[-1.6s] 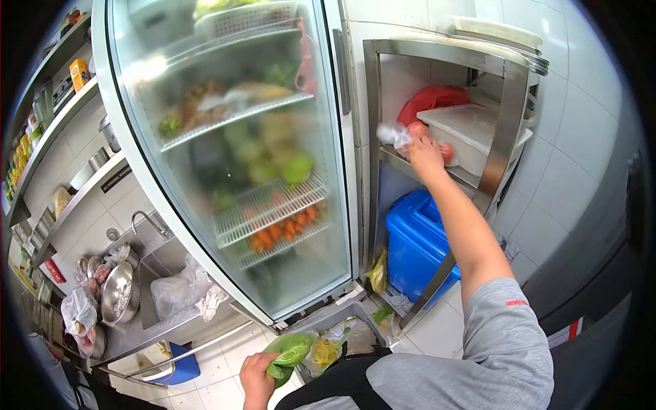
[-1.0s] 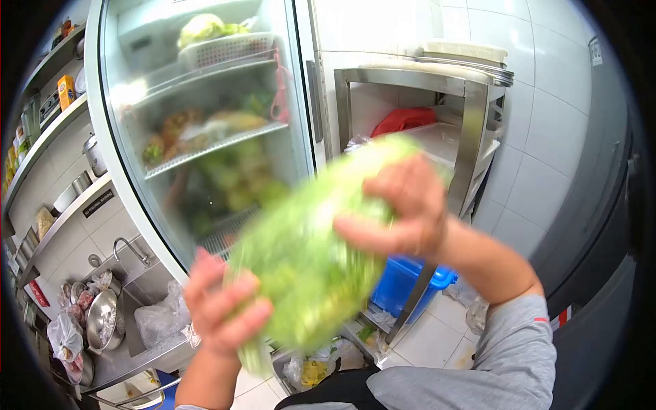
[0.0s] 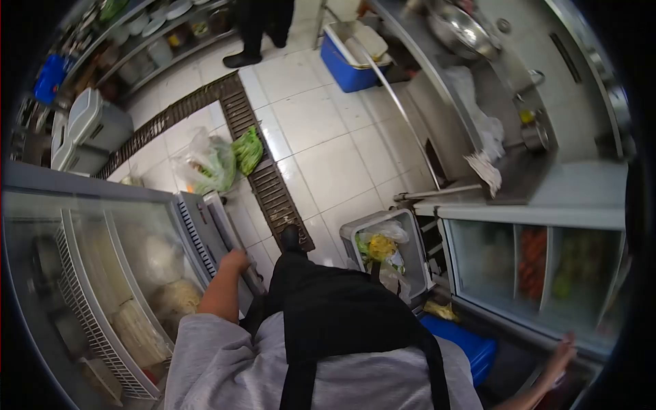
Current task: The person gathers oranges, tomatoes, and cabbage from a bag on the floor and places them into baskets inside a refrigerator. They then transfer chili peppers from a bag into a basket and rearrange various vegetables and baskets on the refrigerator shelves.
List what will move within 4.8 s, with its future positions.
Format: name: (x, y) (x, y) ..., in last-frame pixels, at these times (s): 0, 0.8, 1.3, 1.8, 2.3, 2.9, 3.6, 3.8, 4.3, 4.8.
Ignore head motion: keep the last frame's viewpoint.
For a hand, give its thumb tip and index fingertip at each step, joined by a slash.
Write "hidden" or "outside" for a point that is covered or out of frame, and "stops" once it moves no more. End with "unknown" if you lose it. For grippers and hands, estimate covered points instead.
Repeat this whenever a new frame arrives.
small green bag of leafy greens: (247, 151) (247, 151) (247, 151) (256, 155) (275, 156) (292, 167) (255, 143) (250, 161) (283, 136) (379, 265)
large clear plastic bag of vegetables: (208, 164) (208, 164) (208, 162) (203, 146) (203, 146) (215, 156) (211, 156) (214, 154) (240, 147) (374, 186)
large yellow-orange orange: hidden hidden (202, 155) (202, 154) (217, 156) (232, 189) (190, 166) (193, 158) (203, 157) (329, 146)
left hand: (248, 260)/(245, 250) (208, 184)/(208, 182) (198, 176)/(196, 173) (206, 152)/(196, 156) (224, 157)/(210, 158) (234, 194)/(228, 190) (188, 160)/(186, 175) (188, 156)/(195, 162) (196, 155)/(204, 160) (318, 130)/(328, 148)
right hand: (561, 339)/(569, 330) (277, 144)/(277, 141) (238, 135)/(239, 135) (245, 146)/(253, 139) (274, 157)/(278, 149) (291, 167)/(297, 163) (229, 150)/(244, 139) (240, 147)/(246, 149) (261, 139)/(265, 144) (407, 238)/(399, 241)

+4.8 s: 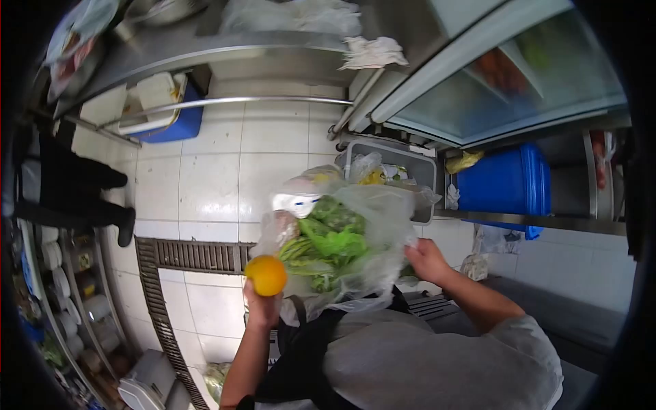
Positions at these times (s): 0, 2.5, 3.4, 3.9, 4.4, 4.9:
large clear plastic bag of vegetables: (330, 241) hidden (374, 177) stops
large yellow-orange orange: (265, 275) (617, 218) (607, 260) (612, 229) (608, 220) (602, 190)
glass refrigerator door: (502, 87) (502, 87) (560, 18) hidden hidden hidden
left hand: (242, 276)/(263, 264) (612, 234)/(616, 196) unknown
right hand: (406, 246)/(402, 250) (615, 244)/(628, 236) (598, 259)/(609, 262) (602, 228)/(617, 230) (597, 221)/(612, 217) (596, 196)/(604, 178)

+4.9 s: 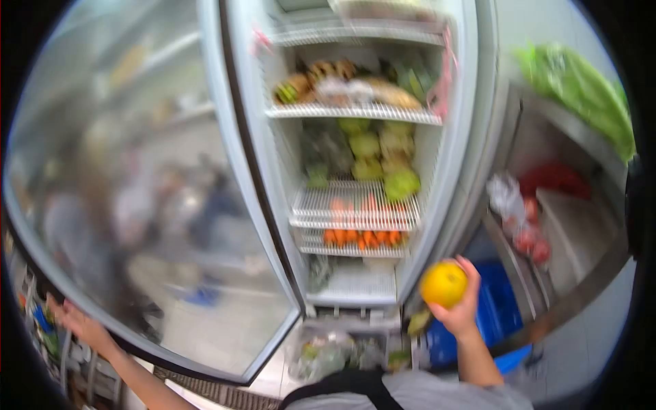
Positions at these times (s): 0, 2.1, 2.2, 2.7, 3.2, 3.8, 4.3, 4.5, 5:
large yellow-orange orange: (445, 285) (161, 276) (158, 284) (143, 298) (152, 309) (153, 295) (144, 291) (142, 285) (156, 272)
glass refrigerator door: (138, 195) (213, 223) (217, 216) (137, 152) (138, 185) (152, 166) (144, 164) (140, 166) (164, 180)
white basket with cut cabbage: (384, 8) (384, 8) (384, 8) (384, 8) (384, 8) (368, 10) (375, 6) outside (394, 35)
left hand: (70, 301)/(56, 297) (167, 280)/(118, 286) (164, 279)/(114, 282) (161, 302)/(113, 287) (178, 331)/(126, 303) (182, 318)/(136, 315) (166, 307)/(122, 289) (163, 297)/(120, 280) (175, 285)/(128, 268)
right hand: (425, 305)/(457, 262) (406, 354)/(412, 343) (406, 355)/(410, 344) (415, 179)/(414, 168) (299, 1)/outside outside outside outside outside

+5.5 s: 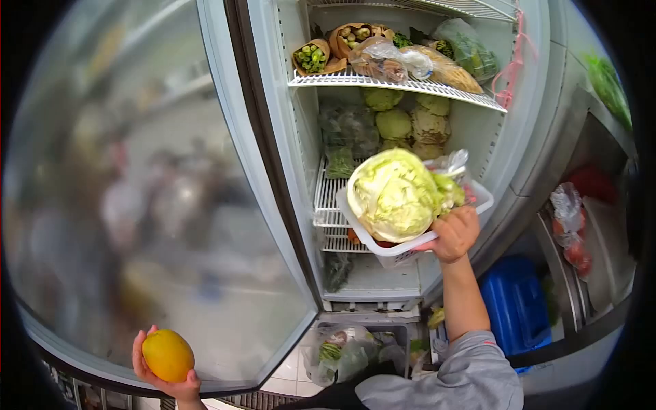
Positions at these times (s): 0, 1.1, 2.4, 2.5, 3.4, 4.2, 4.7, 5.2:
large yellow-orange orange: (168, 356) (194, 407) (144, 359) (144, 361) (196, 339) (306, 291) (407, 246) (382, 208)
glass refrigerator door: (138, 210) (154, 288) (167, 270) (159, 264) (141, 250) (204, 246) (214, 240) (214, 240)
white basket with cut cabbage: (412, 205) (374, 173) stops
white basket of oranges and tomatoes: hidden hidden outside outside (490, 202) (450, 230) (451, 230) (456, 222)
deep orange orange: hidden hidden hidden hidden (488, 142) (435, 222) (436, 221) (443, 212)
left hand: (193, 372)/(133, 345) (206, 403)/(137, 406) (154, 362)/(103, 341) (154, 365)/(104, 342) (214, 353)/(154, 308) (334, 305)/(297, 261) (422, 252)/(395, 216) (391, 222)/(391, 197)
right hand: (408, 241)/(437, 221) outside outside unknown

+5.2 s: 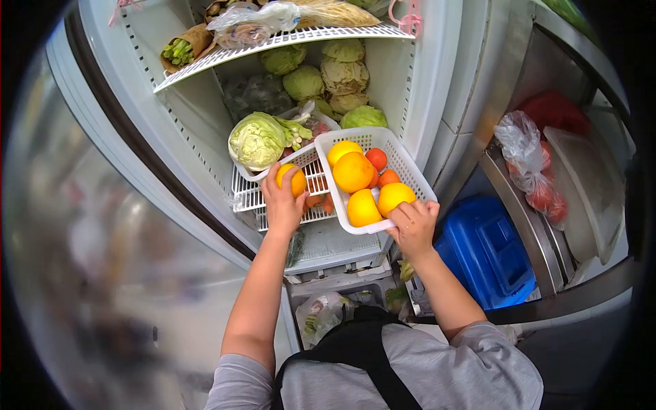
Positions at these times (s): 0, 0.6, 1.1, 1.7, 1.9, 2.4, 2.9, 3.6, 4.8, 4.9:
large yellow-orange orange: (291, 179) (285, 172) (295, 114) (308, 114) stops
white basket of oranges and tomatoes: (372, 179) (373, 176) (366, 164) (367, 161) (374, 163) (365, 163) (367, 158) (367, 157) (355, 164) (353, 165)
deep orange orange: (353, 171) (355, 167) (344, 158) (344, 158) (351, 156) (306, 113) (272, 97) hidden (248, 108) (248, 108)
red tomato: (375, 159) (375, 156) (372, 145) stops
left hand: (305, 192)/(295, 166) (299, 182)/(291, 159) (302, 128)/(310, 103) (323, 132)/(331, 107) (357, 142)/(346, 111) (320, 120)/(299, 92) (282, 104)/(287, 80) (292, 115)/(292, 86) (337, 208)/(324, 175) (337, 210)/(324, 176)
right hand: (381, 224)/(392, 216) (382, 223)/(389, 212) (370, 213)/(373, 203) (372, 208)/(365, 194) (371, 212)/(363, 201) (371, 211)/(360, 202) (374, 209)/(363, 200) (372, 210)/(361, 199) (368, 209)/(358, 196) (361, 216)/(355, 199)

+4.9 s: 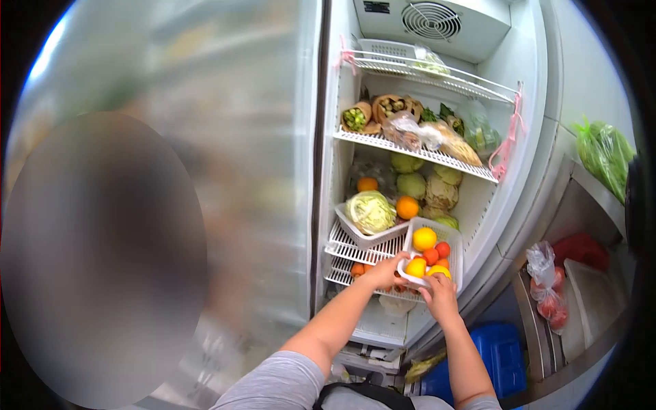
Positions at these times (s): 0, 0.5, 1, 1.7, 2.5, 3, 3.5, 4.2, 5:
red tomato: (443, 249) (443, 249) (443, 249) (442, 250) (442, 251) (433, 249) (431, 253) (434, 243) (440, 229)
left hand: (406, 282)/(407, 255) (407, 278)/(408, 251) (399, 295)/(407, 257) (394, 294)/(406, 273) (414, 286)/(427, 265) (414, 282)/(425, 257) stops
right hand: (424, 289)/(425, 275) (417, 281)/(412, 269) (417, 281)/(413, 271) (414, 289)/(421, 258) (445, 246)/(446, 237) (426, 258)/(432, 247) (429, 259)/(431, 255) (428, 268)/(436, 244) (431, 243)/(439, 221)

